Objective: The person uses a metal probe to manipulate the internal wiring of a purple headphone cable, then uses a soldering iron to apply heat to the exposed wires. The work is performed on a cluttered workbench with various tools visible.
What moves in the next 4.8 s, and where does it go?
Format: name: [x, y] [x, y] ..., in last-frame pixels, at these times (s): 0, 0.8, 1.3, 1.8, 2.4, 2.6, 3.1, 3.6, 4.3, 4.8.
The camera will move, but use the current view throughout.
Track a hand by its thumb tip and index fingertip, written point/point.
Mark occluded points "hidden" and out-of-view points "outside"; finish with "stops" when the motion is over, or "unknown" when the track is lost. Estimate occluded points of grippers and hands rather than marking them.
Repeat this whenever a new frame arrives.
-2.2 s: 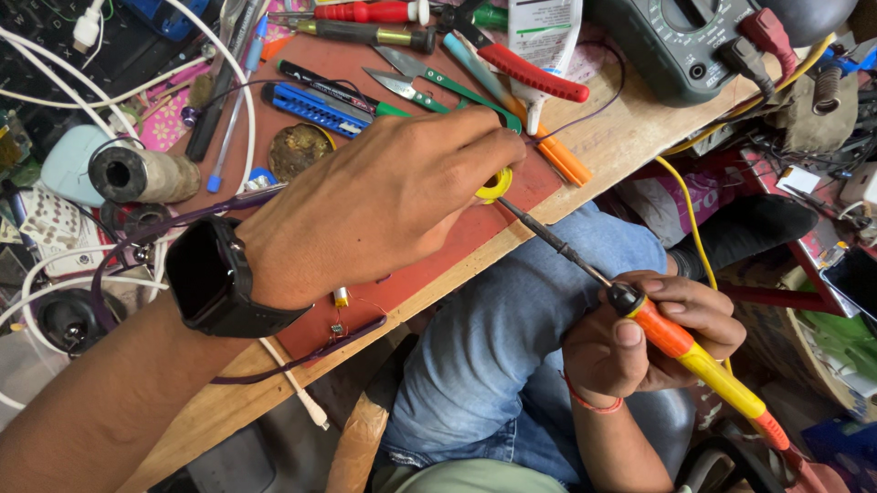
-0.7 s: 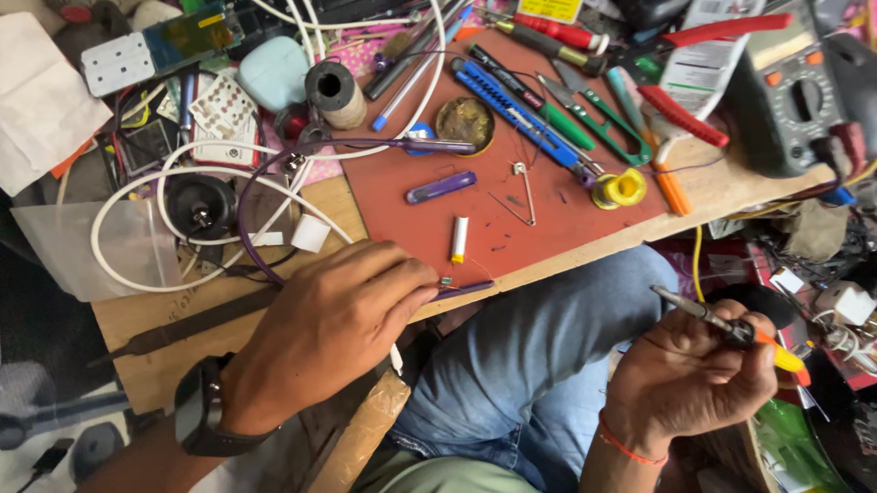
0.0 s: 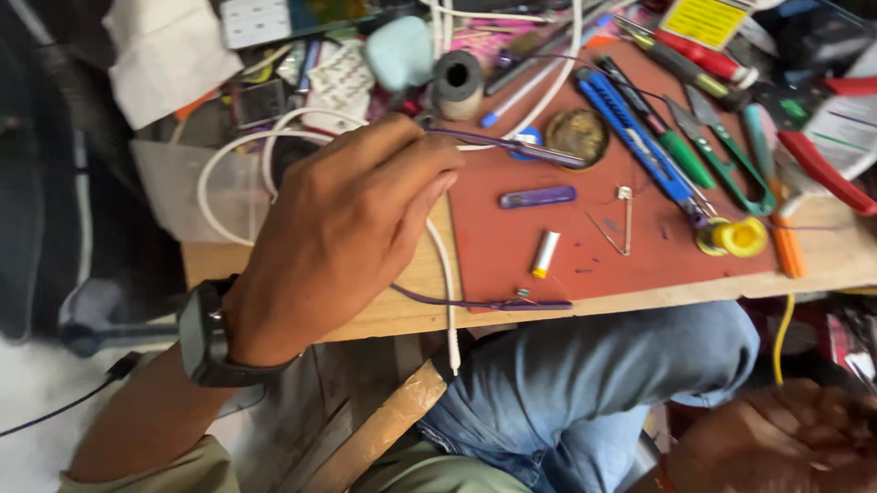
metal tweezers: hidden hidden hidden hidden outside [739, 217] [498, 234] [474, 186] [501, 228] [507, 237]
small purple plastic cover: [537, 197] [537, 197] [537, 197] [537, 197] [537, 197] [537, 197] [433, 285] hidden hidden hidden
purple neckband headphones: [411, 293] [411, 293] [411, 293] [411, 293] [411, 293] [411, 293] [411, 293] [411, 293] [348, 177] [351, 174]
left hand: [448, 183]/[451, 161] [499, 199]/[557, 171] [789, 211]/[789, 210] [765, 182]/[759, 183] outside [737, 232]/[776, 182] [424, 256]/[495, 217] [499, 251]/[487, 234] [541, 255]/[518, 240] [543, 257]/[523, 252]
right hand: outside/[858, 417] outside outside outside outside outside outside outside [838, 464]/[840, 448] [852, 462]/[839, 451]

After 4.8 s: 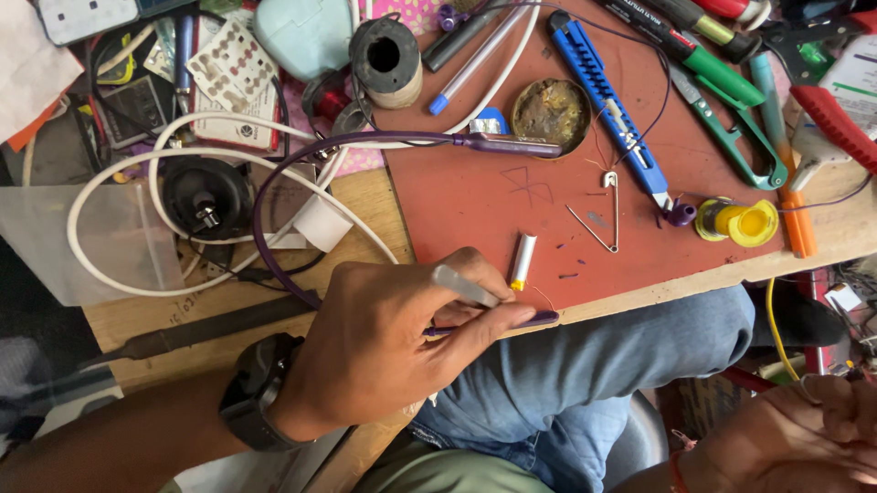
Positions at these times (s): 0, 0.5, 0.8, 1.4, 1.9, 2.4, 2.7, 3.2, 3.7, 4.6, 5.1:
orange and yellow soldering iron: hidden hidden hidden hidden hidden hidden hidden hidden [777, 344] [710, 390] [678, 388]
metal tweezers: [473, 290] [420, 270] [415, 268] [426, 302] [440, 318] [442, 321] [429, 301] [408, 288] [406, 304] [400, 328] [406, 332]
left hand: [522, 316]/[496, 308] [480, 296]/[452, 295] [469, 288]/[442, 290] [483, 322]/[460, 295] [490, 333]/[464, 300] [493, 332]/[467, 304] [476, 316]/[445, 302] [463, 295]/[421, 283] [458, 297]/[412, 280] [422, 304]/[412, 266] [417, 309]/[406, 290]
right hand: [876, 471]/[859, 455] [856, 445]/[839, 439] [833, 443]/[818, 429] [851, 430]/[808, 421] [869, 433]/[819, 426] [868, 437]/[821, 424] [864, 431]/[814, 415] [841, 413]/[794, 384] [819, 410]/[791, 357] [777, 428]/[764, 398] [714, 432]/[711, 388]

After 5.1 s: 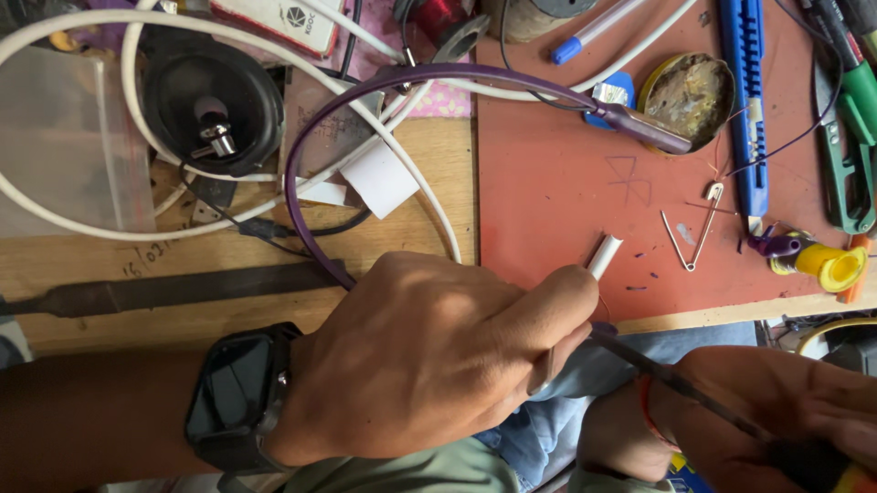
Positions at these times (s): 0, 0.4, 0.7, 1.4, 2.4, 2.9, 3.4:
left hand: [549, 335]/[559, 316] [549, 334]/[568, 303] [553, 336]/[561, 313] [552, 335]/[573, 300] [547, 335]/[569, 295] [552, 333]/[561, 310] [590, 344]/[574, 286]
right hand: [799, 490]/[808, 446] outside/[797, 446] outside/[794, 442] outside/[810, 449] outside/[781, 447] [845, 482]/[832, 478] unknown

